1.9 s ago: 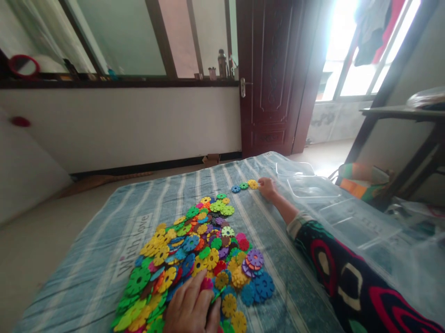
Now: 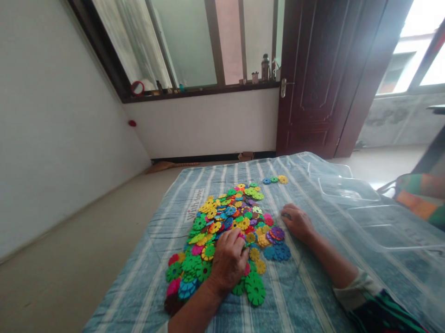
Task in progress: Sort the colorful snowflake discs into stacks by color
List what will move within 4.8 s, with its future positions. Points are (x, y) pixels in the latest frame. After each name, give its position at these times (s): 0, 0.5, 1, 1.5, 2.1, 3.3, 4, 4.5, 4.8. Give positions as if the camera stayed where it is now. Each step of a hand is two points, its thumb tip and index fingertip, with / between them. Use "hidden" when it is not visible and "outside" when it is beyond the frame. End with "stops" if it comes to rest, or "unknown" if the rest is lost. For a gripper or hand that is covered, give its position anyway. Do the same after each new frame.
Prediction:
yellow snowflake disc: hidden hidden hidden hidden hidden (246, 219) (272, 190) (285, 175) (286, 176)
left hand: (245, 248)/(246, 249) (246, 247)/(246, 248) (246, 247)/(247, 247) (246, 247)/(247, 247) (244, 244)/(246, 245) (242, 222)/(246, 220) (267, 191)/(268, 193) (286, 175)/(282, 175) (286, 175)/(283, 174)
right hand: (284, 217)/(280, 217) (284, 217)/(280, 218) (284, 216)/(279, 217) (283, 216)/(279, 219) (284, 217)/(280, 218) (284, 216)/(279, 217) (295, 202)/(290, 202) stops

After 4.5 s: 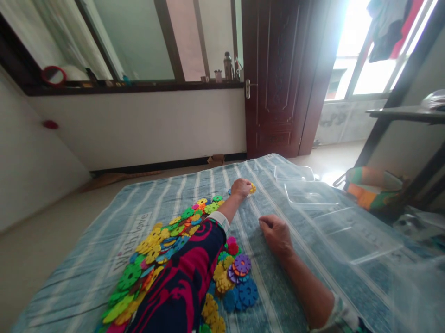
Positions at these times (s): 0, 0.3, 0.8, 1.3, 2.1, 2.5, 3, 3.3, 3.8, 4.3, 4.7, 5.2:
yellow snowflake disc: hidden hidden hidden hidden hidden (202, 245) (237, 200) (250, 189) (252, 190) stops
left hand: (254, 186)/(250, 186) (255, 186)/(251, 185) (248, 186)/(244, 187) (206, 226)/(210, 228) (196, 246)/(208, 239) (199, 242)/(201, 240) (234, 198)/(234, 200) (250, 187)/(246, 189) (252, 187)/(248, 187) (244, 192)/(240, 193) (213, 216)/(216, 216) (191, 224)/(194, 223)

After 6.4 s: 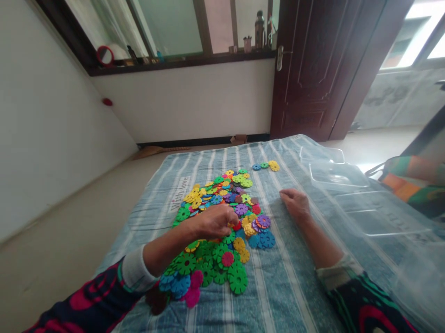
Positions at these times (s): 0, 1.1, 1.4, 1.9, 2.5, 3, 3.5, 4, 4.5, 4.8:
yellow snowflake disc: hidden hidden (218, 220) (222, 195) (272, 166) stops
yellow snowflake disc: hidden hidden hidden hidden hidden hidden hidden (199, 218) (202, 218) (210, 211)
left hand: (226, 230)/(235, 231) (219, 238)/(221, 240) (220, 227)/(217, 227) (218, 199)/(218, 205) (271, 166)/(268, 168) (274, 163)/(270, 162) (234, 173)/(236, 175) (195, 206)/(197, 210) (200, 223)/(199, 225) (198, 217)/(196, 222)

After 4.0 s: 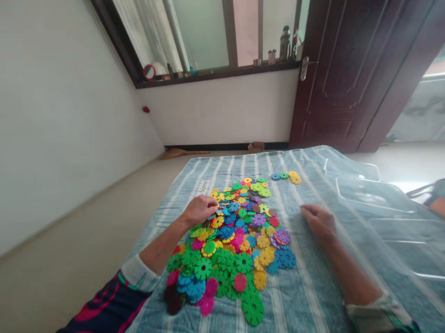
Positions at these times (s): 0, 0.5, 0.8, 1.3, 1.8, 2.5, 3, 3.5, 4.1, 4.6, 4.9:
yellow snowflake disc: (218, 221) (220, 221) (229, 215) (247, 203) (294, 176) stops
left hand: (215, 209)/(216, 213) (219, 226)/(217, 227) (217, 220)/(214, 224) (243, 202)/(242, 209) (293, 176)/(290, 178) (292, 174)/(288, 173) (294, 186)/(290, 184) (296, 188)/(293, 185) (266, 191)/(266, 195) (241, 210)/(241, 214) (242, 247)/(245, 246)

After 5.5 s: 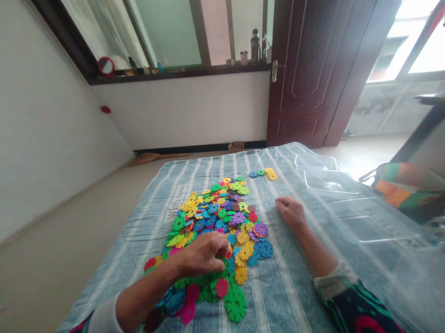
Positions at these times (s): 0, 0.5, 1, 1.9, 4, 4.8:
green snowflake disc: (225, 263) (253, 188) (262, 174) (261, 173) hidden (261, 172)
left hand: (218, 269)/(219, 264) (251, 188)/(251, 189) (262, 171)/(259, 169) (262, 177)/(259, 175) unknown

